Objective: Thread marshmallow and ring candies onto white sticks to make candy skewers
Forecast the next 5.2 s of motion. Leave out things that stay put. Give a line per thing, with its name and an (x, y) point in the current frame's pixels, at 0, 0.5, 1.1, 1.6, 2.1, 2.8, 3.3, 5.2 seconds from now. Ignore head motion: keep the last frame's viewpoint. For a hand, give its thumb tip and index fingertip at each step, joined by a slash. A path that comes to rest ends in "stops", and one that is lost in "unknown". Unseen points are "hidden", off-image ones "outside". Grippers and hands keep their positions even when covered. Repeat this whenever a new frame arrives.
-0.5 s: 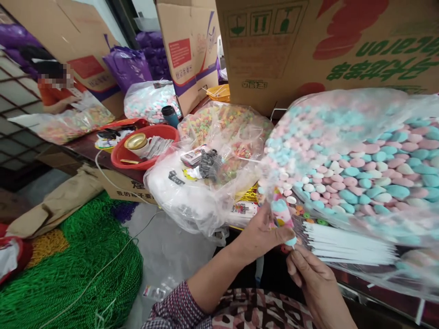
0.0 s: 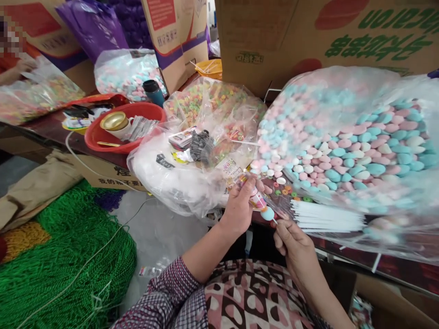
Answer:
marshmallow skewer with orange ring: (261, 204) (263, 201) (257, 200) (256, 194) (249, 200) (249, 205) (256, 193) (291, 225)
clear printed candy wrapper: (250, 190) (252, 182) (250, 190) (251, 188) (239, 187) (245, 199) (254, 189) (294, 219)
left hand: (255, 177)/(257, 178) (268, 192)/(269, 191) (251, 177)/(254, 168) (267, 196)/(267, 190) (251, 180)/(252, 184) (253, 184)/(253, 185) (267, 206)/(269, 207) (298, 248)/(284, 263)
right hand: (278, 222)/(274, 225) (278, 222)/(271, 226) (272, 230)/(266, 232) (270, 228)/(262, 232) (266, 229)/(260, 229) (265, 230)/(259, 235) (267, 225)/(262, 229) (283, 220)/(276, 217)

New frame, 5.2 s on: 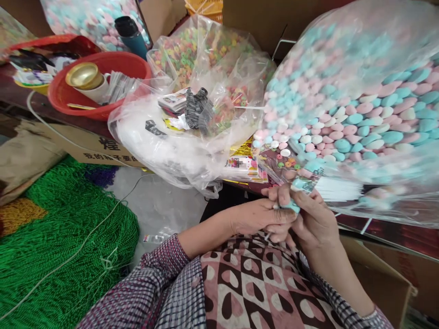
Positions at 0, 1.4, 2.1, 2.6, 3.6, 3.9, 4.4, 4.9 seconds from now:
marshmallow skewer with orange ring: (296, 194) (212, 130) (227, 140) (247, 147) (255, 150) (265, 161) (271, 162) (263, 154)
clear printed candy wrapper: (300, 187) (213, 127) (227, 136) (249, 144) (257, 146) (267, 159) (272, 159) (265, 151)
gold twist tie: hidden hidden (246, 149) (245, 164) (251, 168) (253, 172) (260, 179) (254, 172)
left hand: (304, 215)/(286, 228) (214, 146)/(217, 156) (230, 153)/(231, 164) (244, 166)/(244, 171) unknown
right hand: (289, 189)/(280, 186) (246, 149)/(243, 156) (250, 147)/(245, 151) (253, 167)/(246, 168) (255, 169)/(251, 171) (256, 176)/(258, 178) (261, 176)/(258, 177) (259, 174)/(255, 177)

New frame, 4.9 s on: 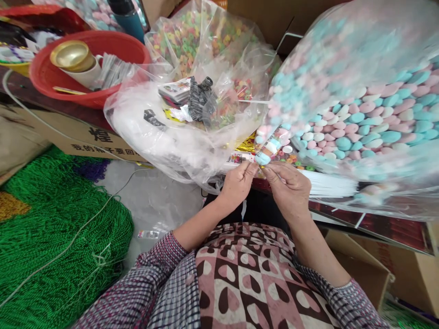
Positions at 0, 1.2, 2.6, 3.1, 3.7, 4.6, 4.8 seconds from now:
marshmallow skewer with orange ring: (270, 149) (274, 162) hidden hidden hidden hidden hidden
clear printed candy wrapper: (272, 146) (276, 161) hidden hidden hidden hidden hidden
clear printed candy wrapper: hidden hidden (251, 164) (283, 173) (289, 186) (291, 195) (294, 199)
left hand: (259, 163)/(253, 177) (264, 159)/(264, 191) (247, 153)/(246, 155) (281, 173)/(278, 176) (287, 187)/(285, 182) (287, 185)/(279, 193) (295, 195)/(286, 199)
right hand: (265, 169)/(260, 172) (276, 169)/(270, 172) unknown

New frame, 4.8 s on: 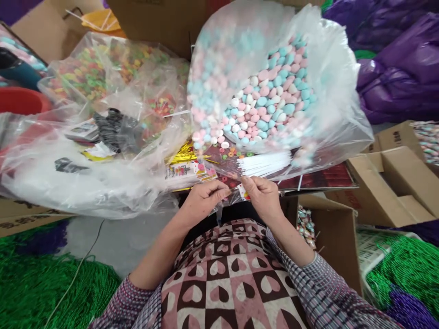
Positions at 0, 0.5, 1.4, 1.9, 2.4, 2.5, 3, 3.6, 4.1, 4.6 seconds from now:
clear printed candy wrapper: (235, 193) (227, 181) (217, 173) (213, 180) (218, 180) (221, 180) (221, 178) (222, 179) (215, 179) (198, 176)
marshmallow skewer with green ring: (304, 157) (304, 157) (383, 156) (298, 180) (255, 161) (243, 155) (217, 156) (225, 145) (202, 169) (234, 152)
left hand: (230, 191)/(229, 196) (222, 180)/(224, 182) (211, 175)/(212, 174) (204, 177)/(210, 178) (210, 180)/(214, 180) (211, 180)/(214, 180) (212, 178)/(215, 179) (212, 176)/(214, 177) (214, 179)/(217, 177) (192, 173)/(195, 176)
right hand: (242, 176)/(254, 195) (303, 178)/(301, 179) (360, 182)/(349, 186) (316, 202)/(315, 197) (272, 188)/(269, 186) (259, 183)/(256, 180) (240, 174)/(237, 173) (242, 170)/(240, 172) (224, 181)/(223, 183) (246, 175)/(243, 173)

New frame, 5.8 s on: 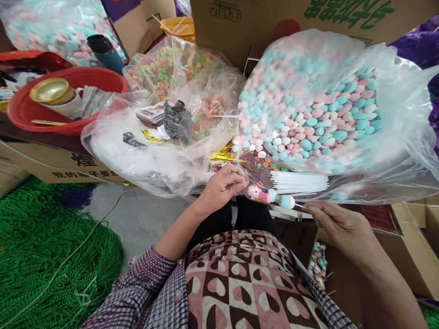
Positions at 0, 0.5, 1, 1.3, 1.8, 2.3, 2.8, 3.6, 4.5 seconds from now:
clear printed candy wrapper: (250, 189) (251, 185) (248, 188) (247, 172) (249, 161) (251, 143) (270, 139) (244, 162) (237, 162)
marshmallow skewer with green ring: (272, 196) (270, 191) (262, 194) (262, 182) (261, 176) (259, 176) (263, 171) (249, 177) (244, 174)
left hand: (246, 184)/(246, 186) (248, 181)/(246, 184) (244, 179)/(243, 182) (244, 163)/(241, 154) (248, 144)/(252, 140) (275, 161)/(272, 173) (282, 174)/(276, 145) (258, 153)/(252, 166) (246, 151)/(247, 155)
right hand: (307, 209)/(302, 209) (301, 207)/(299, 209) (291, 205)/(288, 208) (287, 199)/(281, 199) (276, 200)/(271, 198) (270, 196)/(260, 202) (267, 195)/(257, 205) (262, 193)/(254, 203) (260, 195)/(253, 198)

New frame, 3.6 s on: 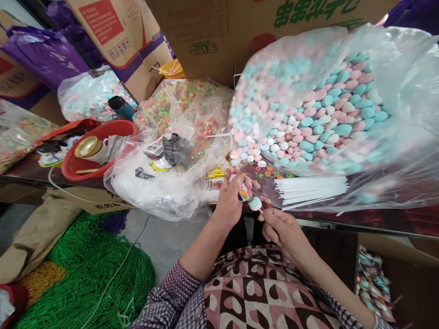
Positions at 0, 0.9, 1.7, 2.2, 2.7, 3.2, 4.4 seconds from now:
clear printed candy wrapper: (235, 181) (228, 182) (226, 186) (227, 183) (224, 188) (237, 179) (251, 180)
marshmallow skewer with green ring: (246, 194) (240, 191) (235, 192) (236, 188) (233, 194) (238, 181) (251, 182)
left hand: (246, 171)/(245, 183) (232, 172)/(238, 173) (236, 176)/(236, 179) (243, 183)/(245, 177) (232, 179)/(237, 175) (248, 192)/(247, 179) unknown
right hand: (263, 209)/(259, 219) (262, 211)/(257, 213) (257, 216)/(253, 214) (257, 213)/(253, 213) (255, 219)/(251, 227) (258, 210)/(254, 210) (256, 196)/(252, 193)

